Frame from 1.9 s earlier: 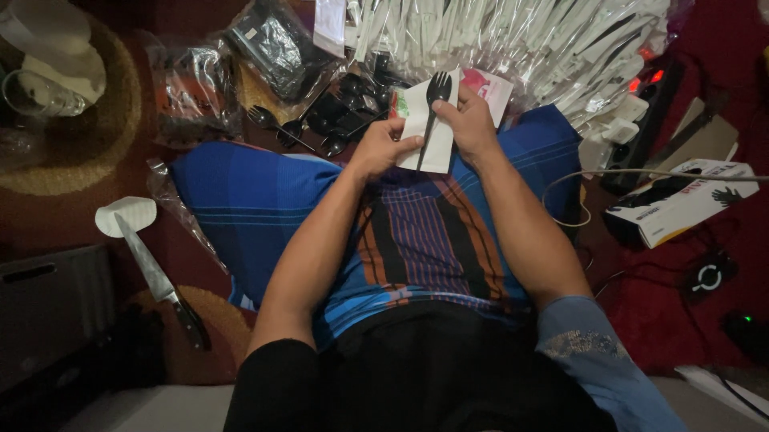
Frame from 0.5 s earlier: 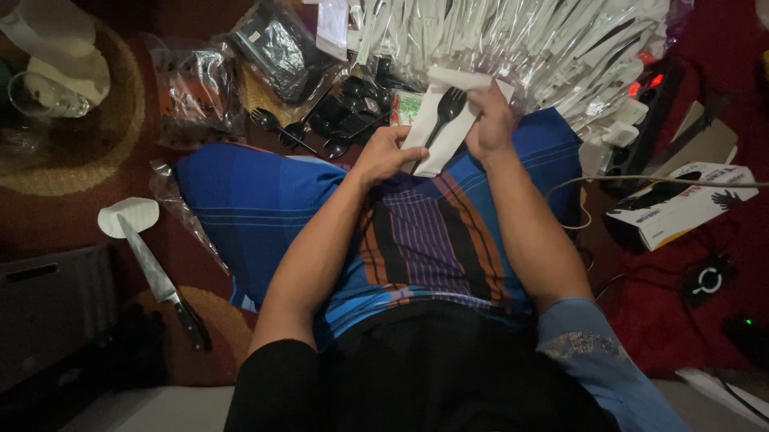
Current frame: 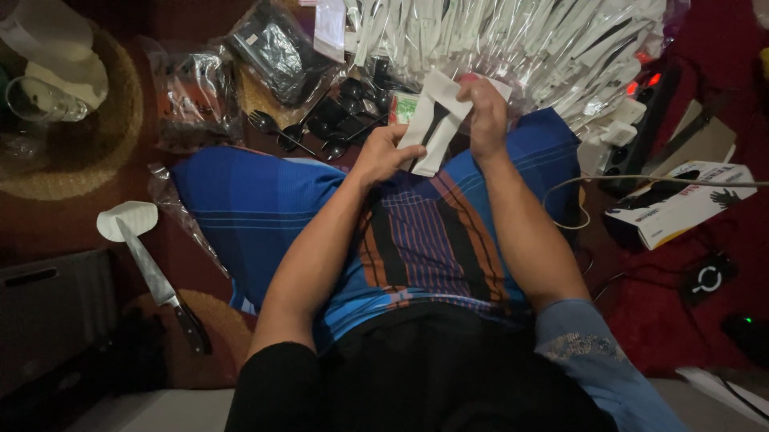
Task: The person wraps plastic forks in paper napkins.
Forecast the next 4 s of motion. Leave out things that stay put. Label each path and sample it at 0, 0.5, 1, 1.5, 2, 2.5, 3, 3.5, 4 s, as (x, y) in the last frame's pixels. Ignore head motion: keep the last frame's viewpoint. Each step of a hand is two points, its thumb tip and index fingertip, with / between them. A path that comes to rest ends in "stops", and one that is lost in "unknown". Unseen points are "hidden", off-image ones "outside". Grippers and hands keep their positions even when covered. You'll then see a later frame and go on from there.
black plastic fork: (433, 127) (431, 128) (430, 131) (430, 133) (428, 133) (413, 146) (405, 148) (404, 135) (407, 138)
white paper napkin: (436, 124) (435, 126) (433, 128) (431, 137) (429, 140) (420, 146) (416, 145) stops
left hand: (423, 151)/(426, 135) (424, 151)/(426, 138) (420, 152)/(424, 139) (420, 152)/(421, 143) (419, 149)/(420, 138) (417, 125)/(418, 124) (410, 125)/(414, 127) (401, 120)/(403, 127) (402, 120)/(405, 129)
right hand: (472, 88)/(463, 99) (451, 96)/(468, 89) (447, 105)/(448, 82) (450, 111)/(446, 101) (445, 107)/(453, 102) (420, 125)/(428, 114) (415, 132)/(421, 86) (416, 124)/(422, 116) (413, 122)/(413, 109)

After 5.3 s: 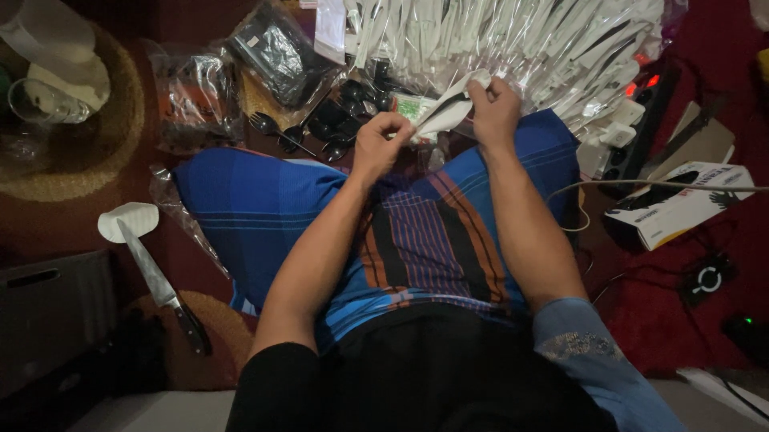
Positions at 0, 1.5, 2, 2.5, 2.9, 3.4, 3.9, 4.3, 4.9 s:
left hand: (411, 126)/(410, 132) (403, 128)/(397, 119) (404, 126)/(405, 120) (403, 123)/(398, 117) (405, 123)/(399, 117) (403, 125)/(404, 122) (401, 122)/(402, 123) (399, 121)/(403, 117) (409, 129)/(410, 127)
right hand: (472, 82)/(484, 101) (469, 80)/(477, 99) (468, 80)/(470, 95) (468, 79)/(473, 95) (469, 78)/(475, 95) (468, 79)/(469, 94) (468, 80)/(471, 94) (467, 82)/(477, 97) (468, 82)/(465, 86)

